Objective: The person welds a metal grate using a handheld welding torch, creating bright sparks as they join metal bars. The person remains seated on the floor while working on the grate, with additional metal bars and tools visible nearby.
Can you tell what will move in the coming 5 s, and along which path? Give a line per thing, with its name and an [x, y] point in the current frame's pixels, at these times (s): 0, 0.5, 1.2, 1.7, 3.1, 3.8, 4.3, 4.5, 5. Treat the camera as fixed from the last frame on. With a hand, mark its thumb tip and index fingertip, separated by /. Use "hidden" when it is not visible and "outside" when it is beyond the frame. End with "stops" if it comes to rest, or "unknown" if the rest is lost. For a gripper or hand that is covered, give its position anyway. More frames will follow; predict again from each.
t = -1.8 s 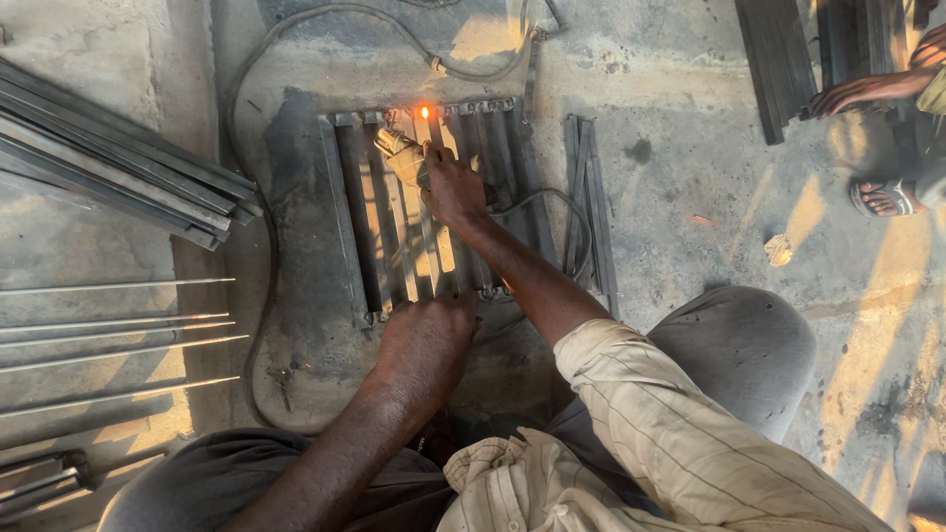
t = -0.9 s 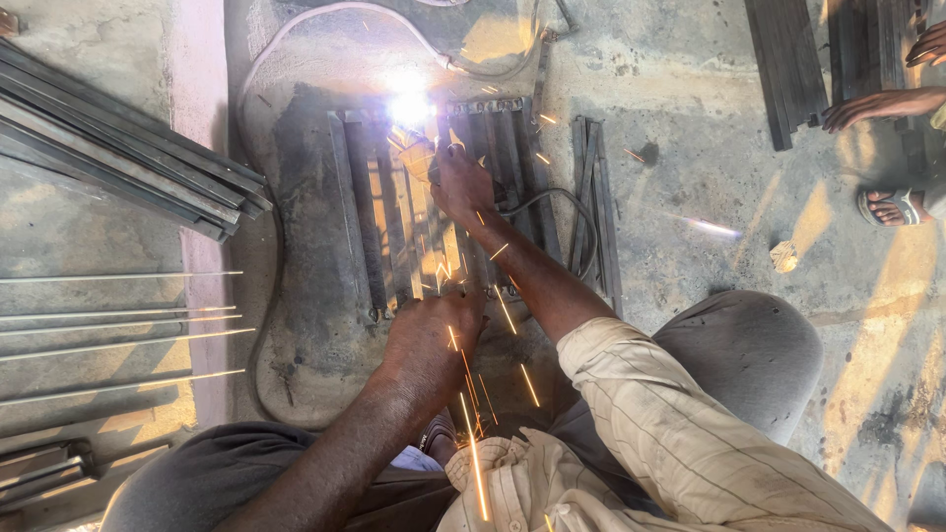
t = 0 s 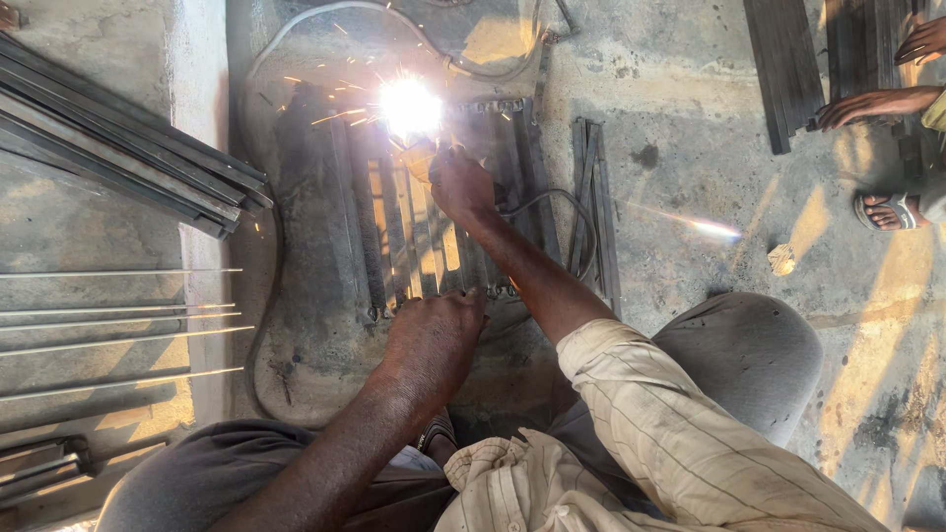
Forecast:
right hand: [433, 183]/[441, 130] [434, 181]/[440, 134] [433, 183]/[443, 132] [432, 171]/[436, 150] [417, 187]/[422, 130] [411, 181]/[418, 135] [411, 178]/[417, 134] [409, 176]/[412, 120] [406, 176]/[418, 134]

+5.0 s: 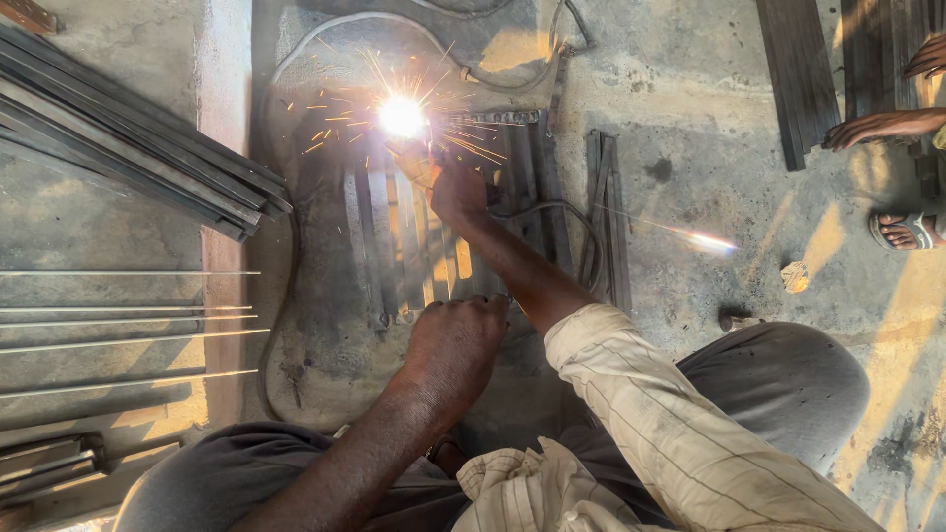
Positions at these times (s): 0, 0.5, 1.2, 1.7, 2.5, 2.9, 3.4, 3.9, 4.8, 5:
cloth-wrapped welding torch: [421, 166] [422, 166] [418, 165] [419, 166] [418, 166] [415, 165] [389, 162] stops
left hand: [493, 337]/[489, 316] [493, 335]/[486, 317] [494, 336]/[487, 320] [490, 337]/[488, 316] [496, 336]/[488, 316] [475, 348]/[489, 318] [478, 359]/[482, 340] [481, 371]/[485, 349] [476, 368]/[480, 348] [473, 368]/[483, 342]
right hand: [420, 183]/[433, 143] [421, 183]/[431, 137] [419, 186]/[428, 129] [420, 185]/[429, 144] [421, 185]/[428, 135] [418, 188]/[423, 128] [394, 183]/[396, 126] [394, 173]/[397, 141] [396, 182]/[397, 160] [412, 157]/[397, 141]

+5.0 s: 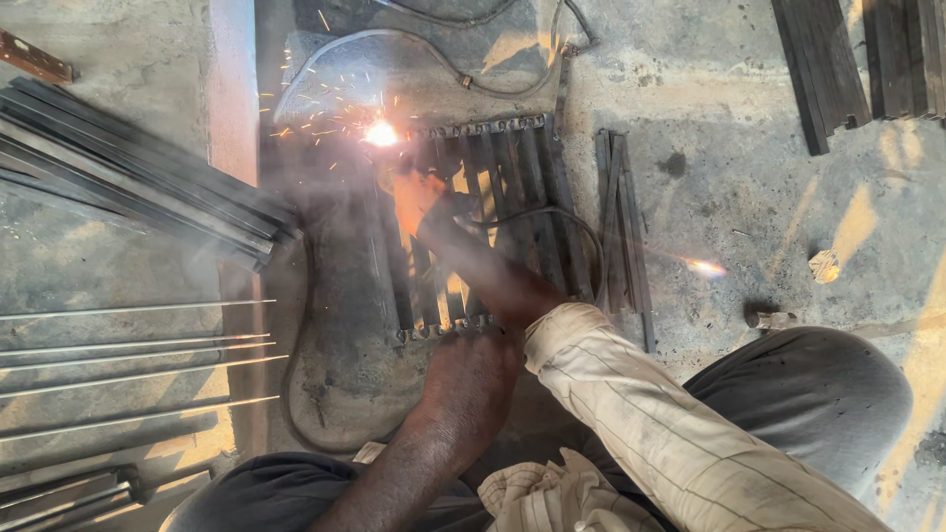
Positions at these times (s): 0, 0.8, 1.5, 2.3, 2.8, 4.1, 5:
cloth-wrapped welding torch: [399, 177] [398, 184] [398, 182] [396, 178] [571, 104] [764, 339] [594, 104]
left hand: [491, 379]/[500, 352] [491, 378]/[496, 352] [487, 377]/[493, 348] [486, 374]/[492, 344] [473, 374]/[489, 358] [448, 399]/[460, 381] [192, 308]/[141, 294]
right hand: [420, 169]/[404, 154] [390, 186]/[389, 176] [392, 186]/[390, 171] [394, 186]/[400, 163] [564, 140]/[583, 78] [754, 302]/[752, 316] [587, 109]/[573, 80]

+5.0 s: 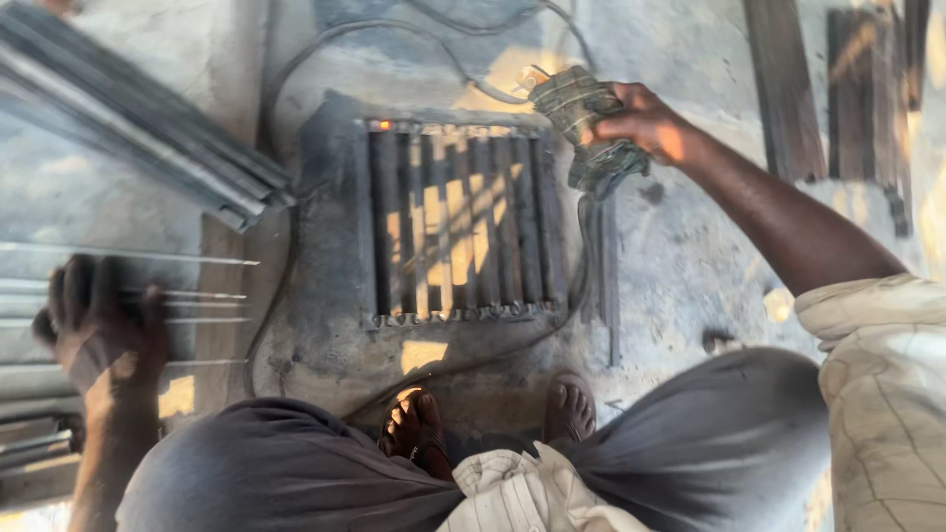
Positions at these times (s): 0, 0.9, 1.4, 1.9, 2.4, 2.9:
cloth-wrapped welding torch: [587, 124] [446, 125] [453, 125] [450, 125] stops
left hand: [159, 268]/[106, 245] [175, 283]/[144, 250] [183, 283]/[151, 248] [191, 276]/[155, 252] [195, 269]/[153, 239] [185, 277]/[151, 250]
right hand: [581, 128]/[570, 99] [445, 150]/[442, 96] [450, 152]/[451, 114] [447, 154]/[444, 115] [441, 153]/[442, 104] [444, 148]/[441, 101]

